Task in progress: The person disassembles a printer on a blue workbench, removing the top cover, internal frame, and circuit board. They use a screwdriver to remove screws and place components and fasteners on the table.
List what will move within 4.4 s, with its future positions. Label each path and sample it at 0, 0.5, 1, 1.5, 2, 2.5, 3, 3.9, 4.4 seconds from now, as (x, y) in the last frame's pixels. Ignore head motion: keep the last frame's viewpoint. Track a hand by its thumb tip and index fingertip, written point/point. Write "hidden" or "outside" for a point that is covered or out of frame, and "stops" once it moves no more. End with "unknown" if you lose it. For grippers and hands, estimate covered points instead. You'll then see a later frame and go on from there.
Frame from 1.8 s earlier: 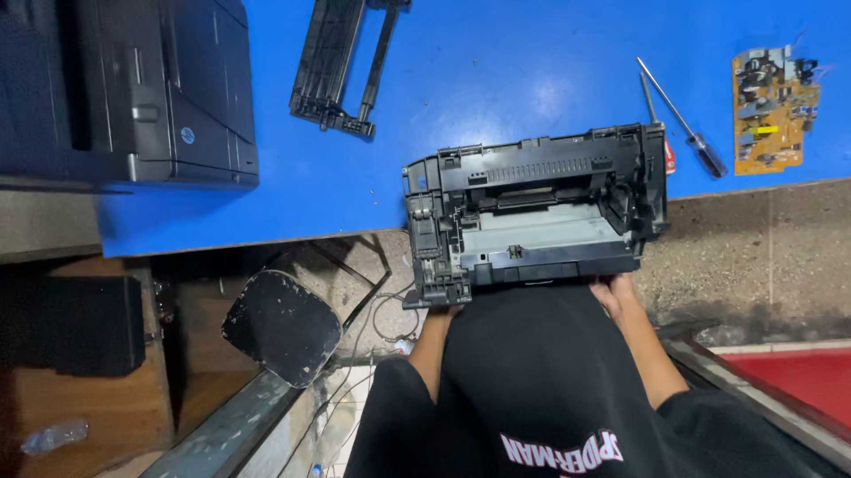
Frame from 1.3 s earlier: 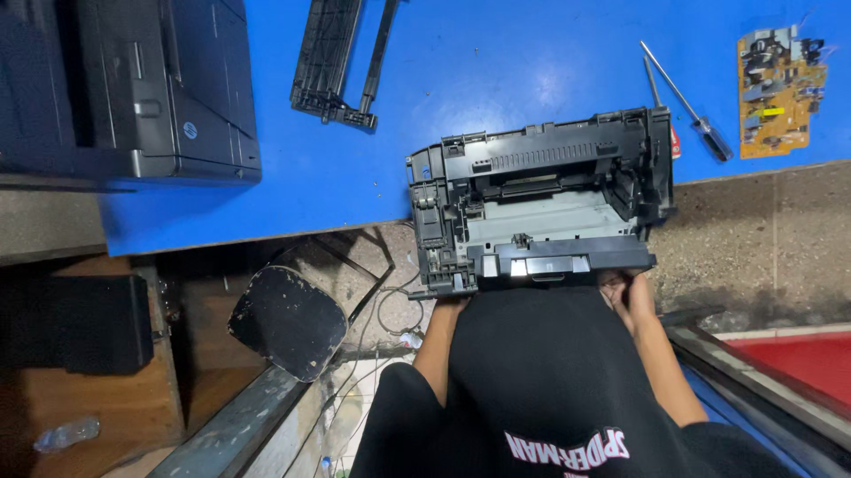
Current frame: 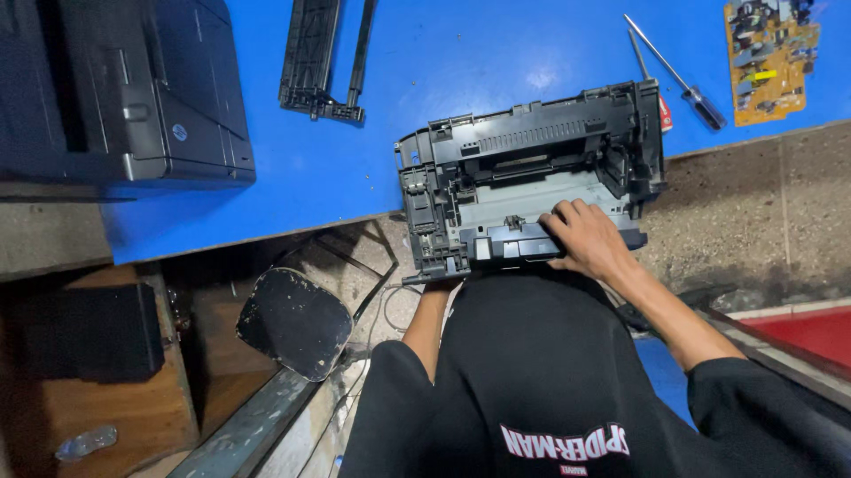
black plastic cover panel: (552, 243) (546, 239) (547, 242) (549, 236) (556, 234) (552, 224) (540, 243) (544, 275) (701, 301)
left hand: (470, 243)/(457, 216) (398, 285)/(427, 263) (423, 283)/(391, 272) (493, 159)/(507, 96) (494, 162)/(507, 103) (492, 164)/(507, 104) (490, 161)/(507, 101) (494, 147)/(511, 86) (490, 146)/(510, 86)
right hand: (551, 264)/(541, 216) (558, 261)/(544, 216) (556, 260)/(542, 216) (557, 259)/(547, 212) (558, 260)/(548, 214) (547, 257)/(528, 218) (495, 246)/(486, 224) (506, 299)/(492, 284) (689, 331)/(714, 298)

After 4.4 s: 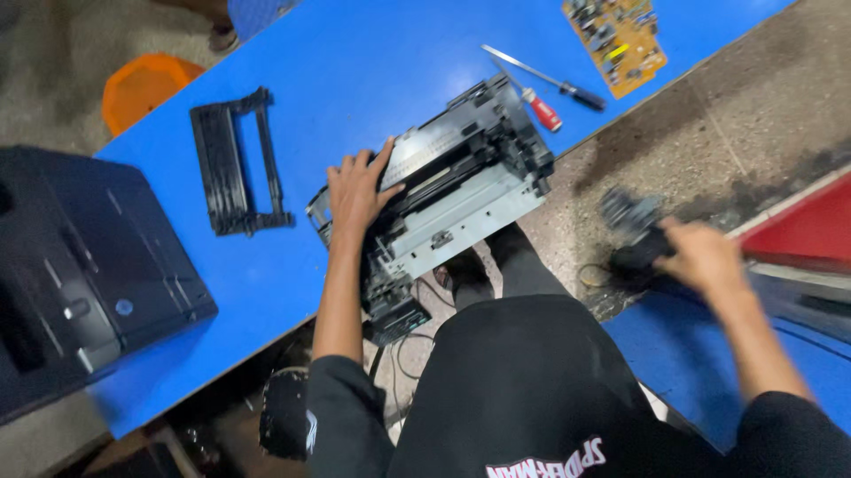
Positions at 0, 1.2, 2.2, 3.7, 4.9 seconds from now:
printer chassis with grey metal frame: (441, 199) (447, 209) (432, 191) (415, 162) (418, 162)
black plastic cover panel: (638, 239) outside outside stops
black top cover with keypad: (419, 149) (418, 172) (402, 154) (375, 124) (378, 124)
red-handled screwdriver: (531, 82) (531, 82) (531, 82) (572, 71) (540, 125)
long black-handled screwdriver: (549, 60) (549, 60) (541, 69) (559, 40) (559, 40)
left hand: (401, 189)/(390, 137) (485, 250)/(476, 207) (471, 233)/(459, 189) (535, 126)/(485, 101) (529, 136)/(507, 113)
right hand: (658, 264)/(664, 225) outside (556, 108)/(560, 77) (592, 81)/(596, 60) (560, 151)/(553, 133)

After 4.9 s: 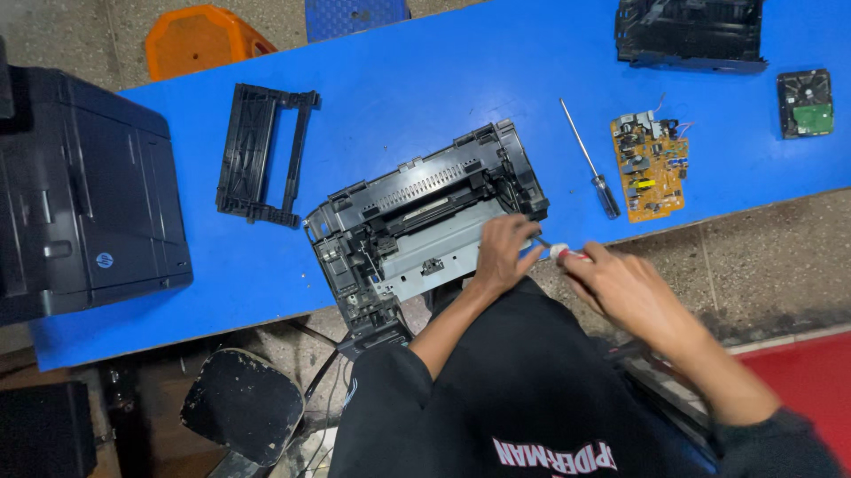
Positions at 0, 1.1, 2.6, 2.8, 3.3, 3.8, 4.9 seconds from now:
red-handled screwdriver: (561, 254) (570, 253) (614, 245) (603, 259) (600, 268) (654, 174) (566, 204)
left hand: (545, 249)/(534, 222) (547, 249)/(548, 234) (548, 252)/(527, 234) (544, 244)/(537, 229) (531, 239)/(523, 228) (530, 242)/(519, 229) (350, 285)/(332, 275)
right hand: (570, 283)/(569, 263) (577, 273)/(580, 266) (616, 247)/(611, 230) (623, 271)/(601, 270) (578, 267)/(575, 249) (660, 161)/(677, 150) (523, 184)/(521, 151)

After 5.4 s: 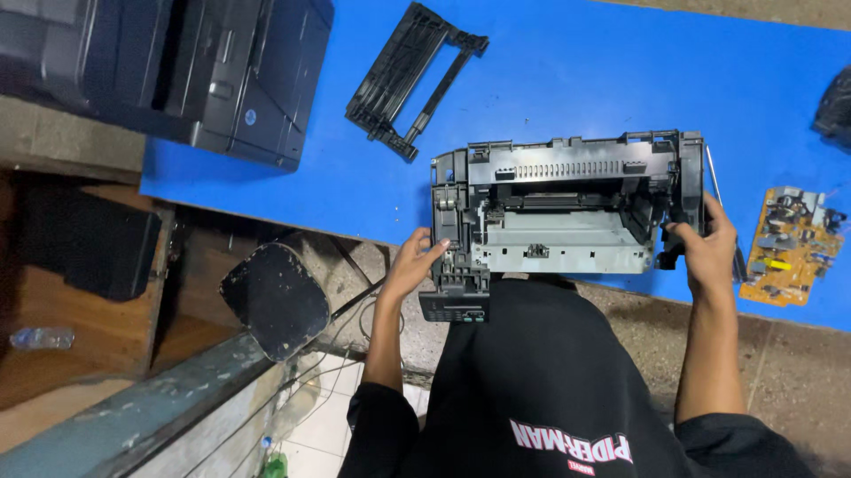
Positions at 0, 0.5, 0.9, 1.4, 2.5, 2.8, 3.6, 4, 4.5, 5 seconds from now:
black top cover with keypad: (565, 162) (563, 159) (564, 150) (563, 138) (588, 137) (639, 127) (667, 189) (700, 150) (752, 75) (800, 79)
left hand: (448, 243)/(440, 234) (434, 241)/(435, 234) (434, 240)/(430, 233) (438, 227)/(435, 222) (402, 237)/(409, 213) (433, 222)/(443, 206) (693, 242)/(723, 214) (519, 231)/(530, 196) (472, 265)/(472, 241) (452, 236)/(449, 218)
right hand: (674, 226)/(688, 190) (666, 217)/(679, 188) (671, 200)/(683, 170) (673, 178)/(683, 152) (712, 228)/(764, 164) (784, 247)/(820, 192) (734, 278)/(710, 258) (760, 269)/(730, 262) (788, 164)/(822, 169) (791, 160)/(841, 173)

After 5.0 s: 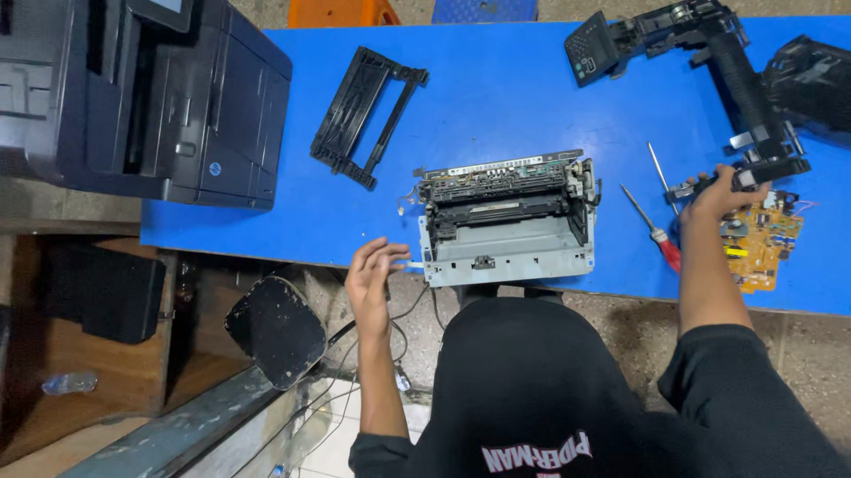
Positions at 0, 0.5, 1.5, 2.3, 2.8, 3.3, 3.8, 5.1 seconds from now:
printer chassis with grey metal frame: (505, 220) (494, 228) (546, 187) (553, 186) (565, 252) (536, 242) (525, 228) (532, 202)
black top cover with keypad: (734, 73) (712, 96) (737, 93) stops
orange circuit board: (758, 242) (758, 242) (758, 242) (758, 242) (758, 242) (758, 242) (764, 230) (655, 291)
left hand: (384, 257)/(385, 241) (451, 193)/(428, 157) (476, 213)/(474, 207) (463, 224)/(485, 222) (487, 240)/(483, 229) (464, 214)/(456, 206) (461, 197)/(451, 191) (526, 213)/(551, 156)
right hand: (727, 154)/(781, 162) (701, 166)/(766, 175) (588, 200)/(628, 177) (619, 225)/(608, 217) (653, 231)/(608, 232) (629, 224)/(592, 231) (713, 246)/(756, 233) (697, 373)/(666, 318)

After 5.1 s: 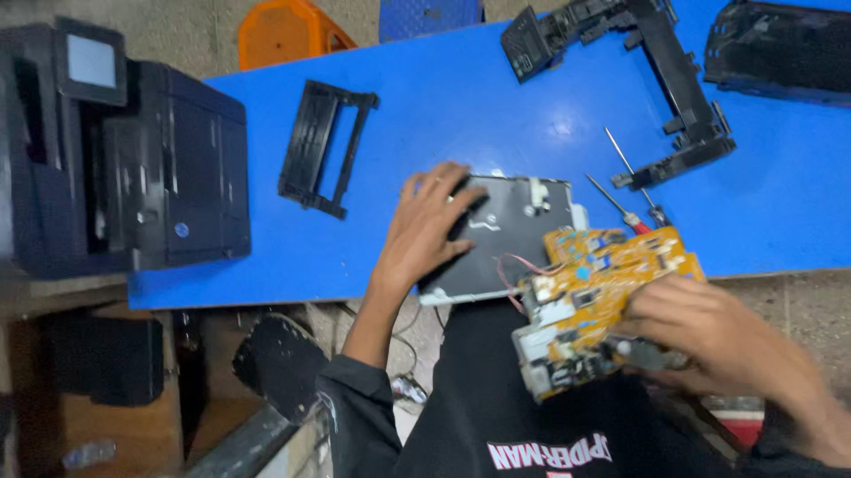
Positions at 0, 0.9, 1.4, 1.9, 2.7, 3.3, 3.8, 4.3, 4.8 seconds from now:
orange circuit board: (605, 305) (490, 266) (486, 256) (485, 256) (505, 250) (507, 238) (506, 242) (503, 245) (493, 243)
left hand: (470, 246)/(479, 190) (412, 228)/(400, 187) (406, 305)/(410, 285) (328, 260)/(333, 252) (461, 325)/(444, 253) (469, 308)/(444, 257) (470, 303)/(437, 255) (458, 319)/(409, 261) (435, 305)/(430, 277)
right hand: (662, 377)/(621, 329) (515, 333)/(497, 292) (512, 321)/(497, 285) (513, 322)/(496, 282) (570, 235)/(582, 203) (557, 272)/(562, 232) (540, 299)/(532, 262) (539, 302)/(528, 266) (481, 310)/(469, 274)

